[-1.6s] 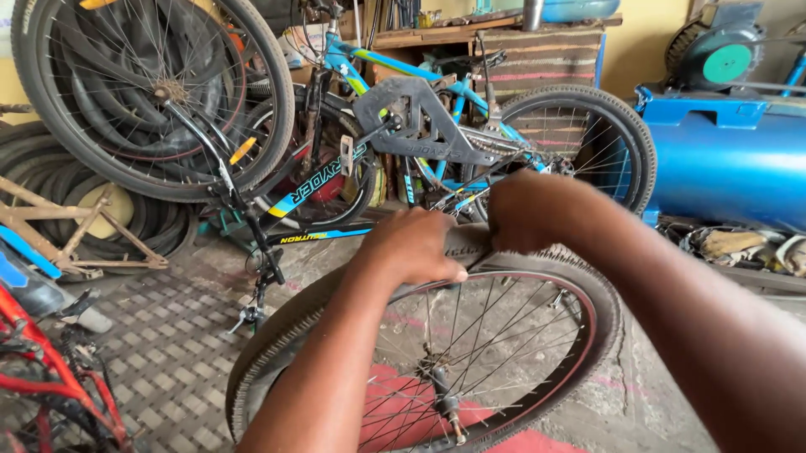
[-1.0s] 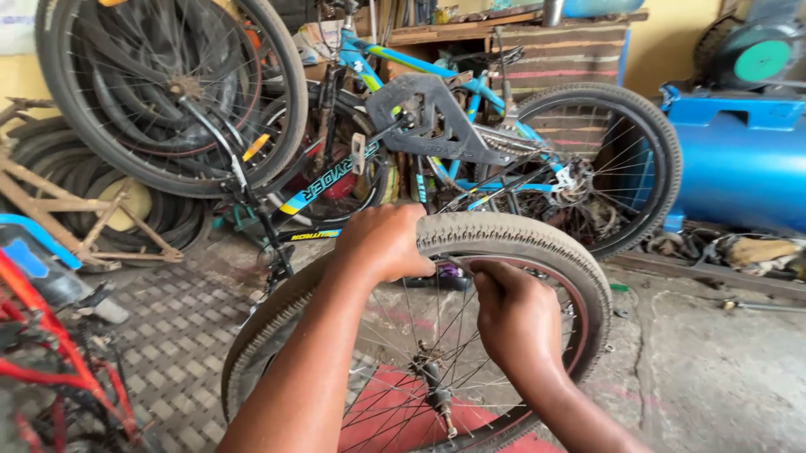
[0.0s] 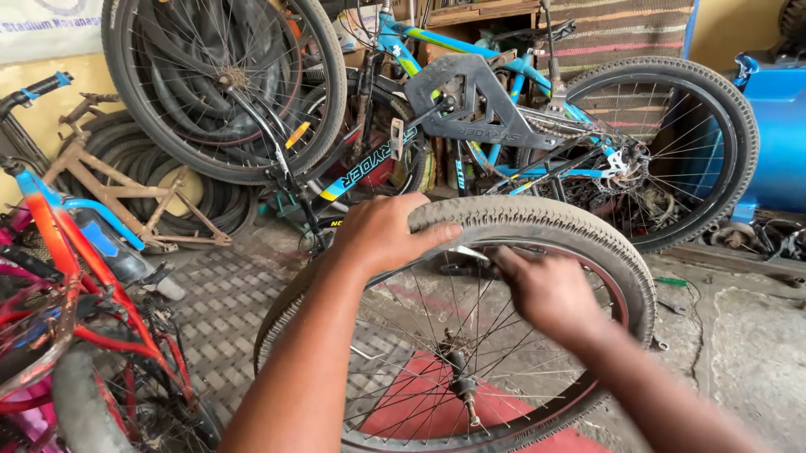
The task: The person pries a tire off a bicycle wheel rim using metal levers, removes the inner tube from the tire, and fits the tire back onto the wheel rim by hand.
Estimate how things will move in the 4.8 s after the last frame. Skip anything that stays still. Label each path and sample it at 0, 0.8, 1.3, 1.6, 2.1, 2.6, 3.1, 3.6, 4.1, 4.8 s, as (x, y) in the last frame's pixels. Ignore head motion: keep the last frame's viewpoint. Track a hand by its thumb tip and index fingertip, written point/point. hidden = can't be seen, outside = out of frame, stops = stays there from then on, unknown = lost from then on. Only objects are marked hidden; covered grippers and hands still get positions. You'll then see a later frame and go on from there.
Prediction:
spoked bicycle wheel with dusty tire: (453, 337) (424, 344) (436, 342) (428, 345) (428, 347) (443, 333) (407, 343) (402, 351) (426, 362) (449, 356)
flat metal tire lever: (476, 255) (413, 276) (431, 265) (437, 264) (425, 264) (443, 247) (561, 234) (572, 243) (569, 234) (528, 248)
hooked metal tire lever: (365, 354) (313, 362) (324, 364) (328, 365) (337, 369) (318, 368) (300, 367) (289, 412) (325, 424) (369, 409)
left hand: (457, 236)/(427, 214) (396, 237)/(378, 223) (401, 236)/(380, 215) (416, 237)/(391, 214) (424, 233)/(389, 214) (459, 205)/(418, 203) (363, 236)/(332, 216) (340, 285)/(301, 247) (398, 291)/(356, 234) (452, 283)/(442, 239)
right hand: (512, 275)/(496, 250) (426, 300)/(421, 302) (461, 284)/(459, 280) (471, 288)/(456, 274) (424, 281)/(419, 268) (434, 263)/(426, 272) (567, 246)/(571, 230) (546, 270)/(568, 231) (585, 250)/(569, 229) (508, 263)/(520, 254)

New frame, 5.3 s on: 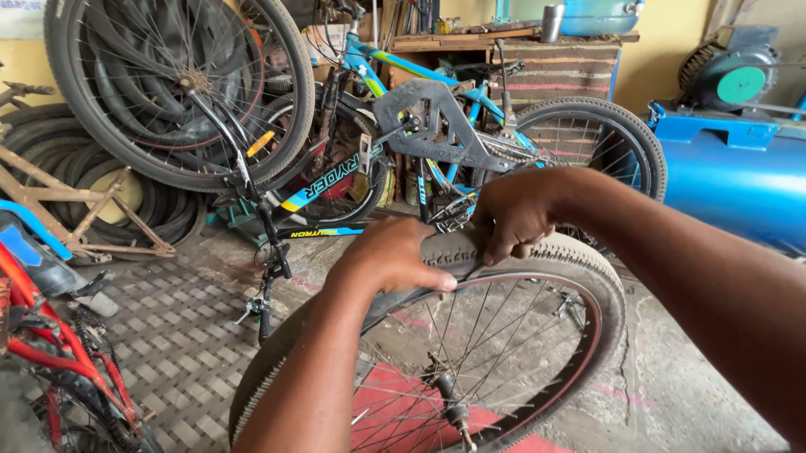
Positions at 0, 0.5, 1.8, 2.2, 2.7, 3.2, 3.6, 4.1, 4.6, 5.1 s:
spoked bicycle wheel with dusty tire: (431, 359) (425, 355) (414, 366) (421, 368) (412, 359) (399, 354) (370, 373) (380, 369) (373, 377) (371, 379)
flat metal tire lever: (476, 267) (466, 259) hidden (446, 253) (437, 283) (437, 283) (479, 282) (467, 268) (439, 277) (451, 266)
hooked metal tire lever: (360, 415) (354, 411) (338, 426) (335, 425) (328, 428) (280, 433) outside hidden hidden hidden
left hand: (446, 289)/(430, 245) (437, 280)/(424, 248) (417, 285)/(408, 245) (417, 286)/(409, 224) (407, 297)/(386, 242) (351, 293)/(320, 233) (299, 285)/(277, 247) (416, 274)/(399, 240) (423, 280)/(408, 243) (420, 279)/(405, 244)
right hand: (490, 266)/(489, 258) (500, 247)/(497, 240) (472, 260)/(460, 261) (464, 230)/(476, 233) (439, 306)/(435, 291) (472, 289)/(455, 260) (500, 296)/(503, 283) (508, 279)/(504, 266) (455, 286)/(449, 276) (475, 260)/(472, 254)

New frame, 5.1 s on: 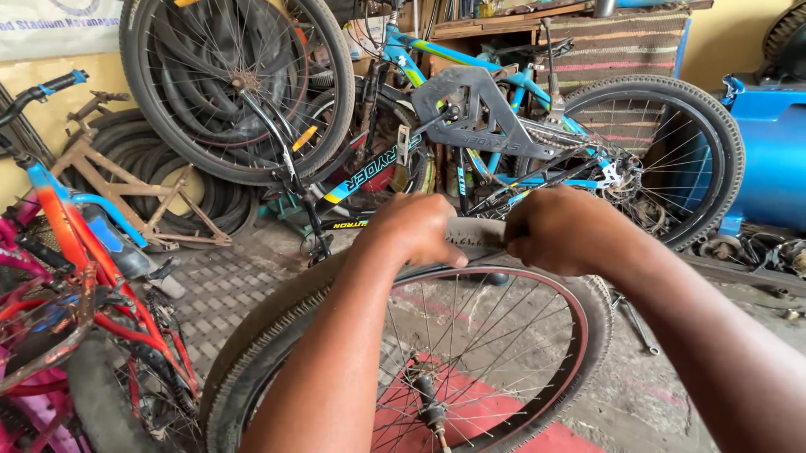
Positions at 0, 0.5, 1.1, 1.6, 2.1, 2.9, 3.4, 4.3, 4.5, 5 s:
spoked bicycle wheel with dusty tire: (411, 360) (404, 355) (414, 351) (417, 345) (409, 358) (501, 318) (537, 313) (509, 321) (505, 318) (503, 315)
flat metal tire lever: (489, 255) (461, 279) (468, 271) (488, 295) (584, 317) (642, 213) (617, 234) (471, 260) (467, 264) (467, 272)
hooked metal tire lever: hidden hidden hidden hidden outside (455, 422) (483, 417) (465, 409) (467, 408) (476, 402)
left hand: (458, 268)/(444, 234) (444, 276)/(421, 227) (467, 262)/(422, 214) (487, 246)/(431, 206) (462, 272)/(402, 223) (376, 301)/(339, 268) (438, 291)/(408, 256) (450, 276)/(413, 252) (449, 277)/(413, 260) (443, 291)/(403, 256)
right hand: (513, 249)/(510, 244) (467, 306)/(463, 285) (494, 297)/(492, 291) (492, 327)/(488, 339) (563, 330)/(554, 331) (603, 229)/(586, 234) (581, 253)/(576, 246) (491, 237)/(510, 240) (493, 237)/(514, 244) (484, 286)/(483, 278)

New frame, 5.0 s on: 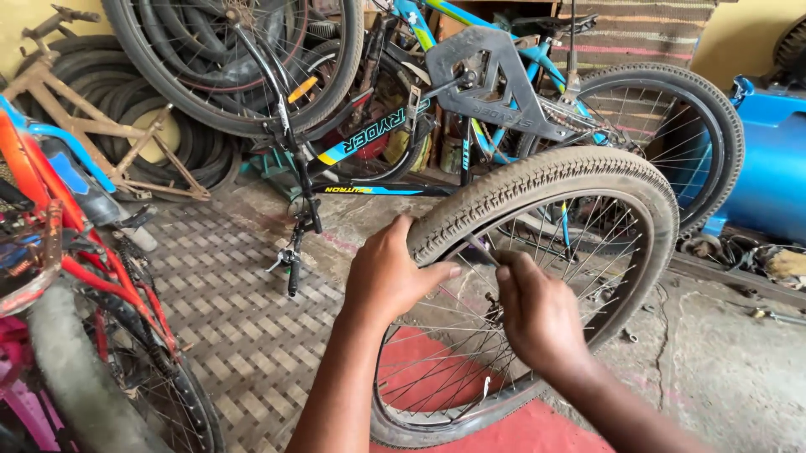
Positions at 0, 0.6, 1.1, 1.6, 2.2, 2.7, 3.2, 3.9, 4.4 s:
spoked bicycle wheel with dusty tire: (519, 299) (521, 295) (514, 305) (445, 310) (444, 310) (436, 313) (438, 318) (437, 329) (419, 338)
flat metal tire lever: (484, 252) (491, 232) (458, 261) (523, 200) (458, 221) (446, 242) (442, 243) (500, 288) (495, 220)
hooked metal tire lever: (485, 389) (488, 385) (490, 400) (466, 396) (461, 394) (456, 405) (462, 417) (463, 423) (463, 425)
left hand: (456, 270)/(412, 230) (458, 273)/(412, 228) (441, 277)/(398, 244) (442, 235)/(397, 192) (433, 237)/(401, 197) (410, 274)/(376, 212) (383, 259)/(366, 208) (366, 248)/(311, 180) (438, 230)/(414, 196)
right hand: (502, 267)/(499, 259) (519, 217)/(502, 218) (476, 288)/(468, 287) (544, 202)/(526, 189) (500, 219)/(491, 212) (467, 262)/(457, 244) (472, 266)/(467, 260) (517, 307)/(504, 293) (525, 223)/(524, 216)

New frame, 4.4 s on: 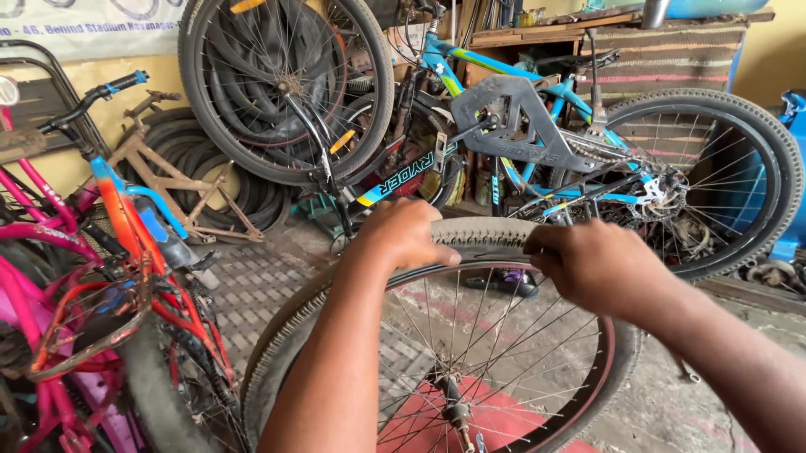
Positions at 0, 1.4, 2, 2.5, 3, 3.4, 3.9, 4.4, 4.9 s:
spoked bicycle wheel with dusty tire: (441, 362) (439, 363) (431, 365) (433, 359) (512, 336) (499, 343) (497, 349) (490, 343) (484, 345)
flat metal tire lever: (504, 258) (469, 281) (512, 355) (581, 304) (605, 233) (541, 269) (522, 263) (496, 274) (480, 269)
hooked metal tire lever: (480, 442) (482, 445) (479, 450) (487, 433) (597, 393) (597, 397) (588, 396) (582, 394) (576, 392)
left hand: (455, 267)/(436, 237) (429, 274)/(429, 234) (413, 267)/(412, 230) (424, 283)/(416, 228) (438, 295)/(415, 237) (479, 274)/(456, 234) (479, 276)/(455, 247) (464, 287)/(437, 241) (440, 282)/(420, 232)
right hand: (529, 260)/(530, 254) (499, 307)/(491, 300) (528, 364)/(529, 360) (564, 323)/(550, 323) (593, 258)/(577, 254) (568, 278)/(553, 260) (547, 256)/(546, 256) (512, 287)/(509, 275) (510, 279)/(504, 270)

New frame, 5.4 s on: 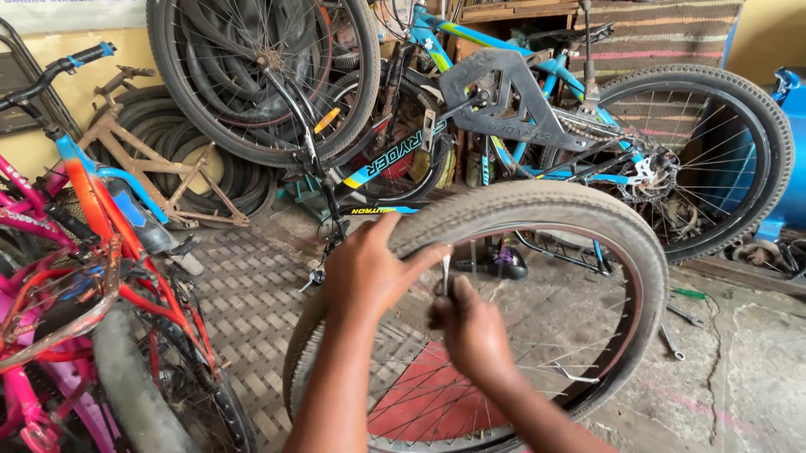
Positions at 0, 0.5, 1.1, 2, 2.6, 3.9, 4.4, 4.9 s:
spoked bicycle wheel with dusty tire: (476, 325) (440, 345) (438, 341) (427, 345) (433, 343) (470, 327) (464, 331) (464, 338)
flat metal tire lever: (446, 274) (530, 252) (489, 242) (453, 265) (455, 270) (599, 222) (533, 256) (497, 247)
hooked metal tire lever: (576, 375) (562, 381) (555, 374) (570, 374) (580, 375) (576, 323) (576, 329) (601, 326)
left hand: (449, 252)/(394, 212) (419, 257)/(370, 202) (459, 254)/(422, 221) (418, 263)/(392, 218) (412, 266)/(389, 217) (362, 297)/(329, 255) (467, 259)/(435, 214) (470, 265)/(443, 212)
right hand: (444, 301)/(444, 301) (548, 272)/(535, 256) (510, 229)/(512, 222) (458, 285)/(452, 290) (468, 297)/(464, 287) (587, 245)/(570, 241) (556, 277)/(548, 254) (523, 239)/(526, 239)

